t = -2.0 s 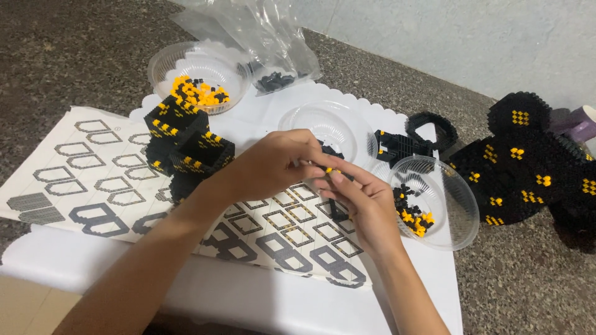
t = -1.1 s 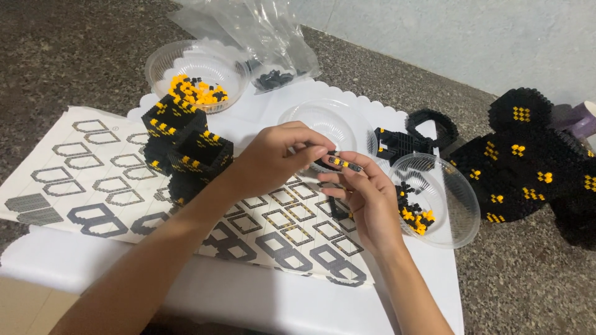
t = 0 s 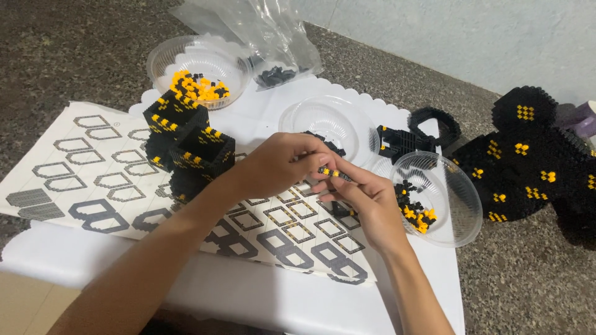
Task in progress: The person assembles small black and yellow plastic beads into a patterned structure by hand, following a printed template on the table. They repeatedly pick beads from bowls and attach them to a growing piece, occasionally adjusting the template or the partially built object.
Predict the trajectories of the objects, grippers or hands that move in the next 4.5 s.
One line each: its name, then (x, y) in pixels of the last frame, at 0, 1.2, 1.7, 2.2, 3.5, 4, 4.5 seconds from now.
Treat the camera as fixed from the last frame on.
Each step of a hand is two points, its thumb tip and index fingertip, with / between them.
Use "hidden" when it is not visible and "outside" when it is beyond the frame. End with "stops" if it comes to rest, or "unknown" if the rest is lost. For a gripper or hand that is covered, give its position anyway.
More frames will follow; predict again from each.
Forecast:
small black and yellow bead strip: (333, 173) (343, 168) stops
left hand: (321, 158)/(327, 169) (319, 161)/(326, 159) (324, 158)/(330, 154) (324, 156)/(329, 153) (321, 159)/(327, 158) (322, 157)/(328, 154) (323, 157)/(330, 153)
right hand: (336, 181)/(327, 153) (342, 172)/(335, 151) (344, 171)/(339, 150) (344, 170)/(338, 150) (340, 174)/(336, 152) (343, 172)/(339, 150) (344, 171)/(338, 150)

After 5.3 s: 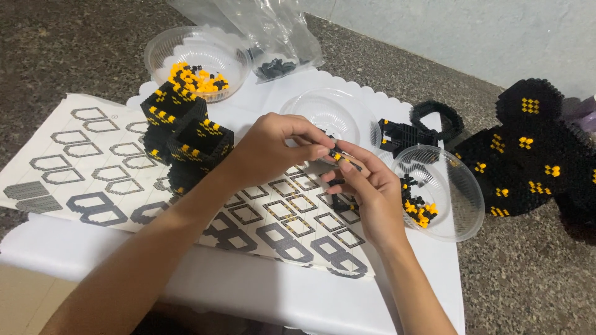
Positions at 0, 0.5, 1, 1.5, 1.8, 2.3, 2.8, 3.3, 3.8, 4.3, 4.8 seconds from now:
right hand: (344, 165)/(338, 145) (344, 165)/(339, 145) (343, 166)/(339, 143) (341, 169)/(340, 142) (335, 173)/(341, 142) (340, 167)/(347, 140) (346, 164)/(345, 153) (345, 165)/(348, 149) (342, 167)/(350, 146) stops

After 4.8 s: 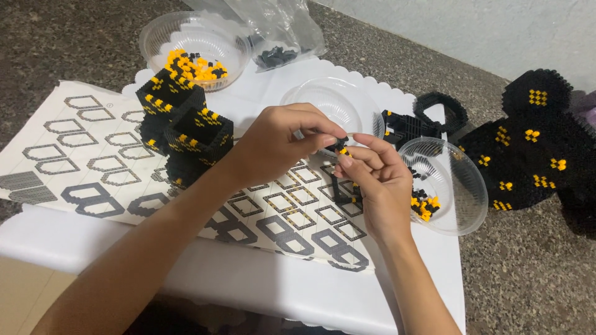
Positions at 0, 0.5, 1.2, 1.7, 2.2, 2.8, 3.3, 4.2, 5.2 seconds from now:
left hand: (333, 136)/(341, 134) (331, 138)/(341, 138) (333, 138)/(342, 136) (333, 138)/(340, 138) (332, 137)/(341, 138) (331, 154)/(334, 146) (334, 156)/(341, 145) (332, 151)/(339, 138) (332, 144)/(340, 135)

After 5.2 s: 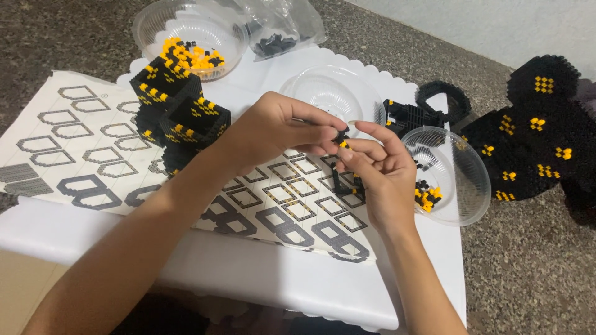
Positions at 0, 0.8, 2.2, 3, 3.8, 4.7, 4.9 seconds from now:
small black and yellow bead strip: (344, 144) (343, 145) (343, 144) (341, 144) (319, 156) (294, 184) (295, 185)
left hand: (332, 136)/(340, 126) (331, 139)/(339, 129) (331, 138)/(338, 130) (330, 137)/(337, 131) (313, 152)/(313, 126) (248, 188)/(255, 166) (256, 192)/(265, 163)
right hand: (344, 154)/(359, 124) (344, 153)/(357, 125) (344, 154)/(358, 125) (342, 155)/(356, 125) (317, 168)/(326, 144) (309, 192)/(302, 169) (308, 192)/(302, 169)

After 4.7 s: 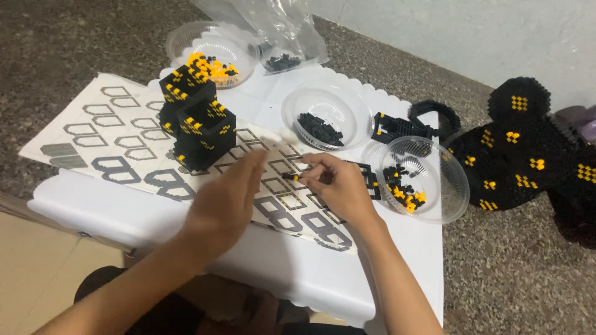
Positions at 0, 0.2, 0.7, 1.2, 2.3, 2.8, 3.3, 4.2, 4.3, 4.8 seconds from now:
left hand: (254, 173)/(262, 158) (260, 175)/(269, 154) (251, 190)/(260, 183) (254, 200)/(276, 166) (258, 192)/(282, 158) (250, 173)/(261, 151) (282, 177)/(287, 162) stops

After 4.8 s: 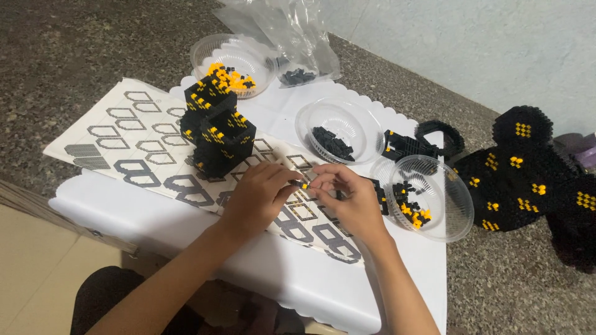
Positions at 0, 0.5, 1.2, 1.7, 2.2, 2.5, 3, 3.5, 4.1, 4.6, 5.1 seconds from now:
small black and yellow bead strip: (303, 185) (303, 184) (303, 184) (307, 186) (307, 185) (305, 187) (306, 189) (322, 171) (342, 164) (339, 157) (378, 145)
left hand: (294, 187)/(301, 173) (296, 187)/(299, 173) (297, 188)/(297, 170) (257, 183)/(258, 172) (275, 190)/(281, 185) (283, 183)/(295, 165) (265, 197)/(286, 184) (294, 165)/(301, 159) (336, 158)/(341, 155) (327, 144)/(331, 143) (221, 48)/(227, 42)
right hand: (313, 197)/(311, 175) (312, 198)/(311, 174) (312, 196)/(311, 169) (317, 195)/(314, 174) (318, 196)/(314, 174) (317, 198)/(316, 176) (317, 199)/(314, 177) (332, 182)/(333, 162) (348, 172)/(359, 154) (347, 170)/(354, 151) (386, 154)/(383, 147)

